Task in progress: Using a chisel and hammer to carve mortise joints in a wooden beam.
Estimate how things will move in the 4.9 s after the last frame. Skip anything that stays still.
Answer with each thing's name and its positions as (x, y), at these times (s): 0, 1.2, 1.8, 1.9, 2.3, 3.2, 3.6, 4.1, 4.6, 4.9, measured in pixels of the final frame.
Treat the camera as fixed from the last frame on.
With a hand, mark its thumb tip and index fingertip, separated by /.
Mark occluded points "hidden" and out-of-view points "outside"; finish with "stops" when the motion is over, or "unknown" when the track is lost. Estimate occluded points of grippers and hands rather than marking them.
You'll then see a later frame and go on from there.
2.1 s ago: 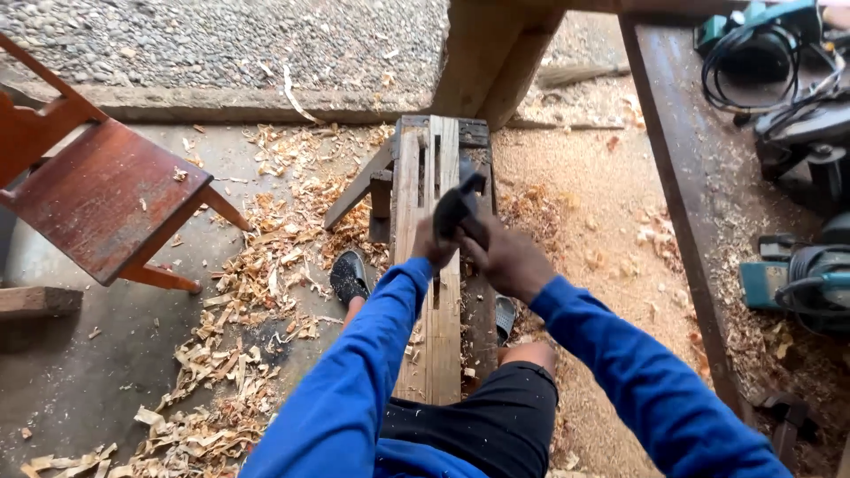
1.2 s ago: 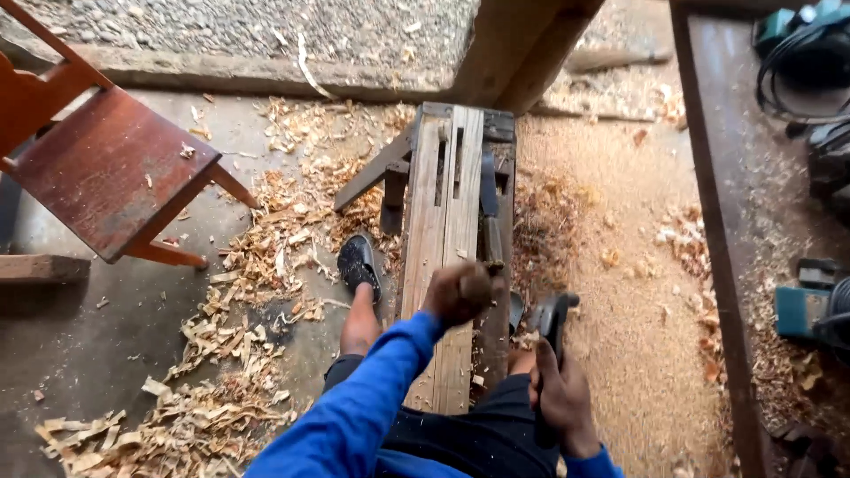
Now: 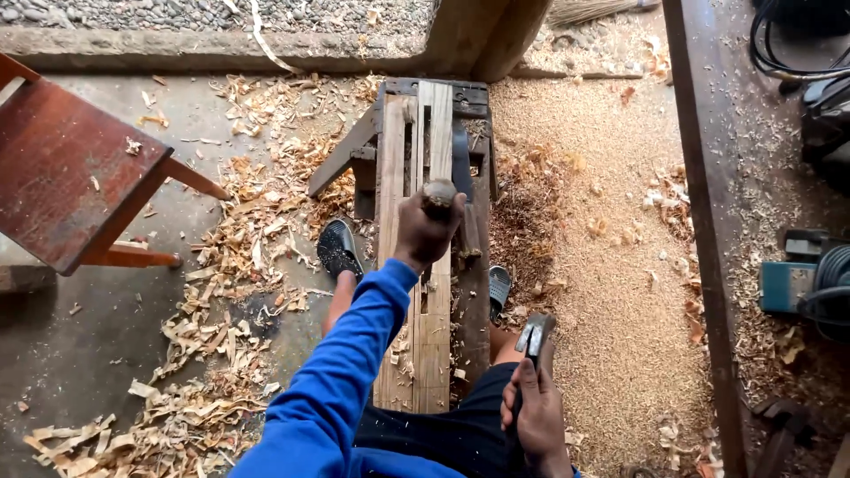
claw hammer: (530, 372) (543, 276) (464, 243) (510, 261) (540, 378) (549, 428) (539, 422) (542, 410) (534, 406) (526, 391)
narrow chisel with round wooden handle: (434, 223) (425, 241) (431, 249) (437, 248) (439, 226) (412, 273) (503, 335) (472, 346) hidden hidden
wide chisel with thick wooden handle: (464, 197) (464, 197) (464, 197) (464, 197) (464, 197) (464, 197) (464, 197) (464, 197) (516, 198) (507, 183)
left hand: (463, 198)/(455, 197) (452, 216)/(444, 218) (455, 227)/(445, 224) (460, 247)/(453, 228) (463, 206)/(453, 195) (446, 244)/(434, 241) (510, 387)/(531, 384) (480, 381)/(496, 358) (493, 278)/(512, 269) (499, 255)/(494, 207)
right hand: (531, 363)/(514, 381) (539, 299)/(514, 303) (461, 275)/(477, 258) (498, 293)/(506, 292) (536, 370)/(525, 390) (550, 420)/(531, 437) (544, 406)/(525, 422) (539, 405)/(522, 419) (531, 374)/(520, 395) (524, 375)/(516, 394)

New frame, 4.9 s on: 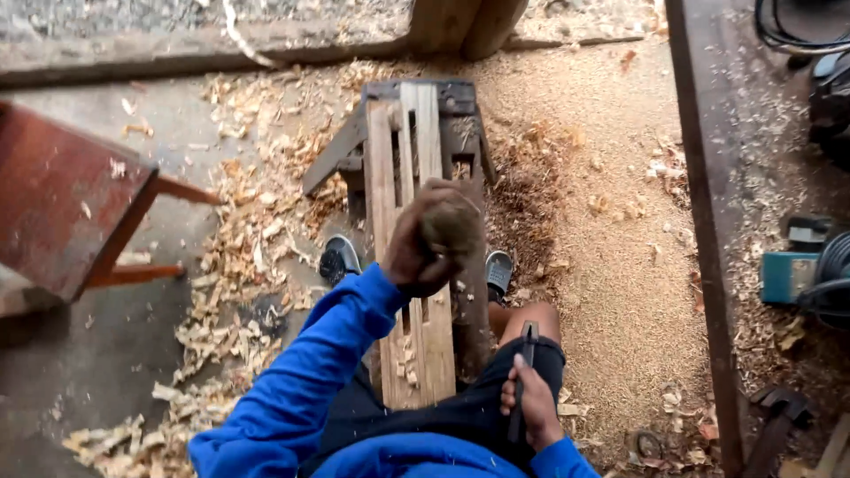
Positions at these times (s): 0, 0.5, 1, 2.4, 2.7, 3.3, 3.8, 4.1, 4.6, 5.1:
claw hammer: (522, 376) (534, 391) (534, 409) (521, 394) (520, 392) (681, 390) (515, 374) outside outside (535, 403)
wide chisel with thick wooden handle: (441, 236) (419, 255) (438, 249) (427, 201) (446, 246) (436, 272) (442, 268) (442, 267) (440, 267) (421, 170)
left hand: (479, 254)/(471, 202) (440, 289)/(434, 274) (469, 293)/(467, 276) (467, 223)/(460, 207) (488, 273)/(482, 249) (473, 301)/(464, 290) (471, 305)/(468, 294) (469, 303)/(460, 288) (470, 302)/(458, 281) (442, 156)/(432, 161)
right hand: (520, 360)/(513, 379) (533, 373)/(523, 389) (536, 389)/(526, 403) (518, 375)/(512, 392) (517, 370)/(510, 387) (684, 434)/(641, 392) (509, 422)/(518, 396) (656, 444)/(639, 407) (603, 379)/(615, 385) (515, 437)/(522, 423)

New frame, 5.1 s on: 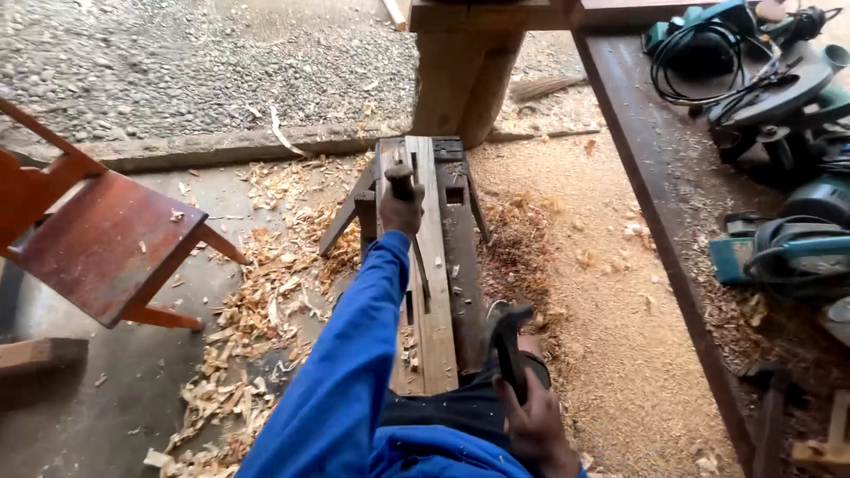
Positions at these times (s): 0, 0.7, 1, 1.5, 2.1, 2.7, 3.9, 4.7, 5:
claw hammer: (511, 356) (523, 360) (722, 246) (667, 199) (527, 349) (533, 320) (502, 305) (527, 397) (505, 400)
wide chisel with thick wooden handle: (409, 219) (438, 267) (439, 264) (432, 268) (425, 239) (431, 262) (431, 240) (413, 261) (411, 267)
left hand: (423, 187)/(416, 192) (461, 267)/(454, 251) (460, 265)/(454, 252) (452, 266)/(448, 256) (449, 214)/(444, 198) (451, 261)/(448, 249) (454, 228)/(446, 214) (440, 248)/(429, 235) (436, 255)/(426, 248)
right hand: (497, 384)/(504, 381) (510, 375)/(509, 381) (640, 279)/(615, 255) (632, 258)/(595, 242) (517, 358)/(505, 369) (528, 334)/(519, 347) (498, 324)/(495, 343) (529, 405)/(517, 424) (506, 405)/(496, 426)

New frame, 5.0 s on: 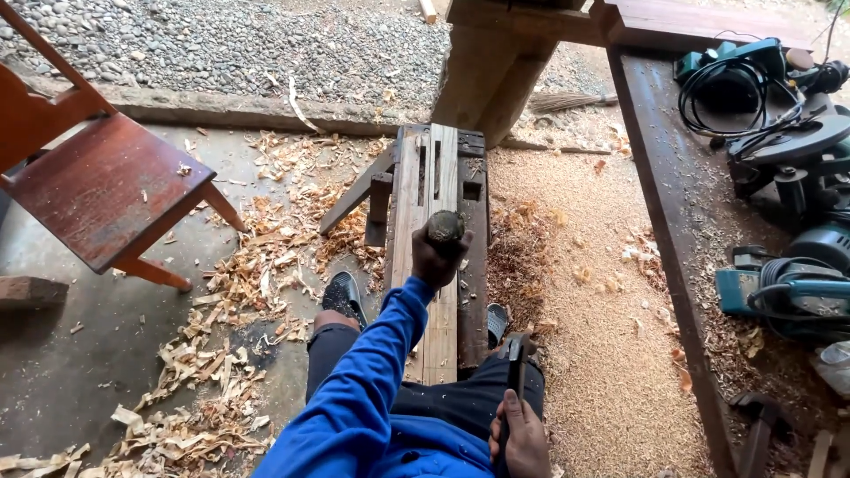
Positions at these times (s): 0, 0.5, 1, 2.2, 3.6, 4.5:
claw hammer: (513, 388) (505, 343) (510, 289) (512, 233) (536, 339) (539, 203)
wide chisel with thick wooden handle: (442, 243) (445, 249) (434, 252) (458, 248) (428, 271) (451, 245)
left hand: (469, 234)/(460, 226) (470, 240)/(463, 235) (459, 244)/(450, 237) (481, 245)/(475, 231) (456, 261)/(444, 258) (476, 246)/(468, 230)
right hand: (514, 393)/(499, 412) (505, 352)/(491, 369) (511, 310)/(496, 326) (513, 266)/(528, 273) (524, 358)/(520, 376) (567, 242)/(550, 240)

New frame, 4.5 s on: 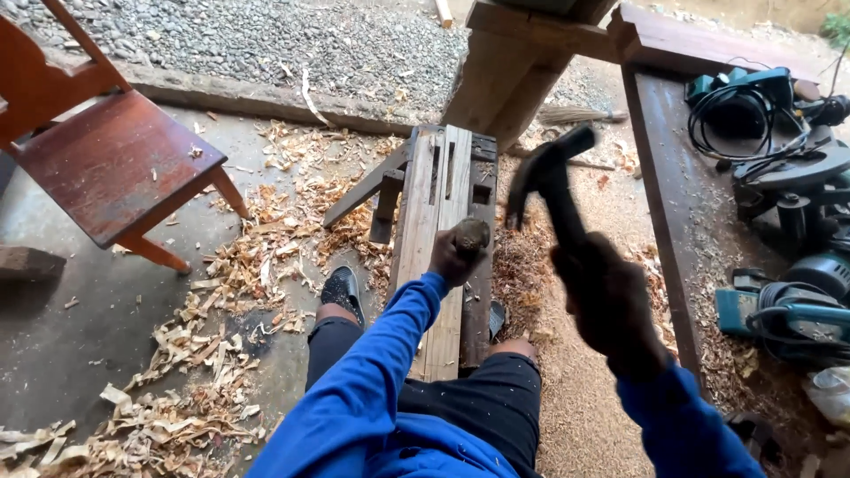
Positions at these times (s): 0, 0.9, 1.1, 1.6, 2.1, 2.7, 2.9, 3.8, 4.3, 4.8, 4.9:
claw hammer: (563, 212) (549, 428) (552, 415) (530, 333) (738, 213) (591, 242) (627, 222) (504, 279) (547, 394) (524, 396) (505, 394)
wide chisel with thick wooden handle: (464, 248) (416, 342) (410, 278) (444, 273) (450, 244) (449, 272) (445, 266) (453, 266) (508, 321) (457, 261) (456, 261)
left hand: (488, 251)/(481, 235) (446, 331)/(438, 330) (442, 262)/(431, 271) (475, 263)/(467, 261) (478, 240)/(472, 236) (475, 272)/(471, 263) (474, 260)/(466, 257) (482, 261)/(478, 246) (524, 338)/(548, 325) (457, 296)/(484, 275) (467, 325)/(484, 298)
right hand: (589, 252)/(570, 249) (537, 441)/(535, 462) (542, 436)/(538, 463) (524, 359)/(516, 377) (635, 233)/(614, 278) (579, 274)/(576, 287) (605, 270)/(601, 280) (502, 305)/(511, 304) (541, 394)/(527, 410) (515, 403)/(500, 418) (494, 401)/(480, 415)

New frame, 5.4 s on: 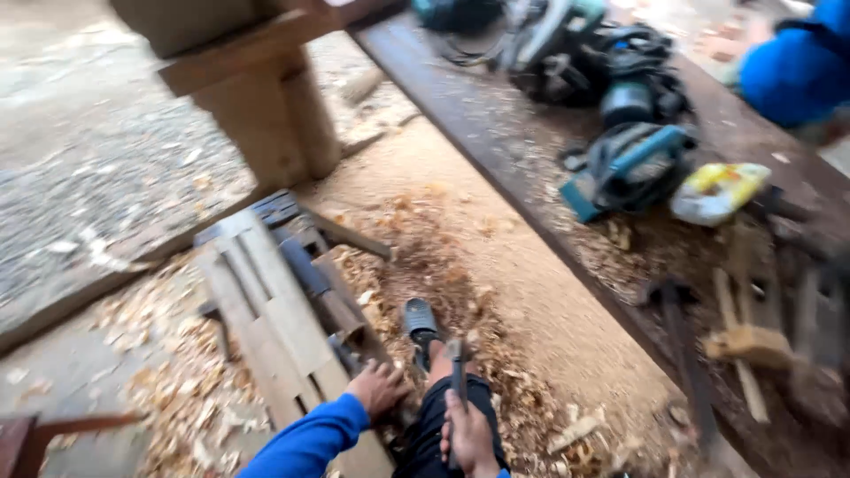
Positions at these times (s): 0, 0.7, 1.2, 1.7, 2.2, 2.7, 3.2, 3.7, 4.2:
claw hammer: (458, 396) (462, 393) (473, 390) (439, 375) (427, 373) (333, 306) (347, 410) (332, 413) (404, 398)
narrow chisel with round wooden handle: (368, 382) (233, 400) (258, 400) (268, 389) (268, 392) (304, 397) (309, 407) (310, 393) (251, 380)
left hand: (393, 401)/(408, 385) (230, 391)/(229, 369) (269, 372)/(246, 364) (295, 373)/(284, 364) (298, 377)/(292, 376) (330, 387)/(318, 377) (336, 398)/(325, 381) (337, 389)/(326, 373) (279, 346)/(273, 352)
right hand: (453, 394)/(448, 417) (458, 392)/(458, 414) (469, 387)/(468, 411) (431, 376)/(442, 399) (419, 380)/(431, 403) (342, 347)/(341, 326) (353, 443)/(369, 421) (324, 436)/(336, 407) (401, 425)/(419, 437)

